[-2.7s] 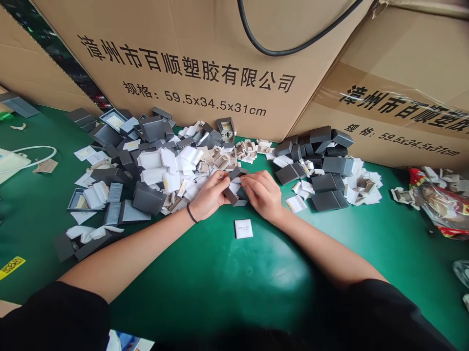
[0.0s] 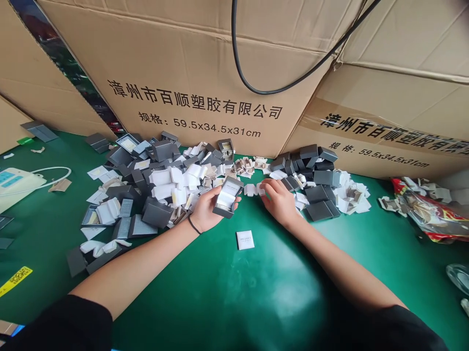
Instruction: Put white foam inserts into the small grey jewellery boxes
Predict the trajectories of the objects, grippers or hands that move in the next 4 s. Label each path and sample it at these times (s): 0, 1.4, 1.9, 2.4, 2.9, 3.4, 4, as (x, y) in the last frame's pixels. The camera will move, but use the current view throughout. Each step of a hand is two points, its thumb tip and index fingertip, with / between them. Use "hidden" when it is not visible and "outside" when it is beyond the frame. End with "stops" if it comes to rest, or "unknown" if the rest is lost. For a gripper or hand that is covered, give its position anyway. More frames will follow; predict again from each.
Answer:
small grey hinged jewellery box: (228, 197) (232, 200) (236, 201) (238, 200) (240, 197) (244, 198) (243, 196)
white folding box insert: (254, 190) (249, 200) (248, 200) (249, 197) (260, 188) (254, 192) (250, 198)
left hand: (223, 187)/(234, 185) (227, 187)/(239, 187) (233, 188)/(242, 188) (233, 189)/(241, 185) (237, 197)/(238, 185) (244, 204)/(243, 186) (244, 204)/(243, 185)
right hand: (266, 193)/(258, 190) (254, 207)/(252, 197) (250, 206)/(244, 193) (248, 204)/(246, 193) (261, 192)/(260, 184) (255, 201)/(254, 187) (250, 206)/(250, 192)

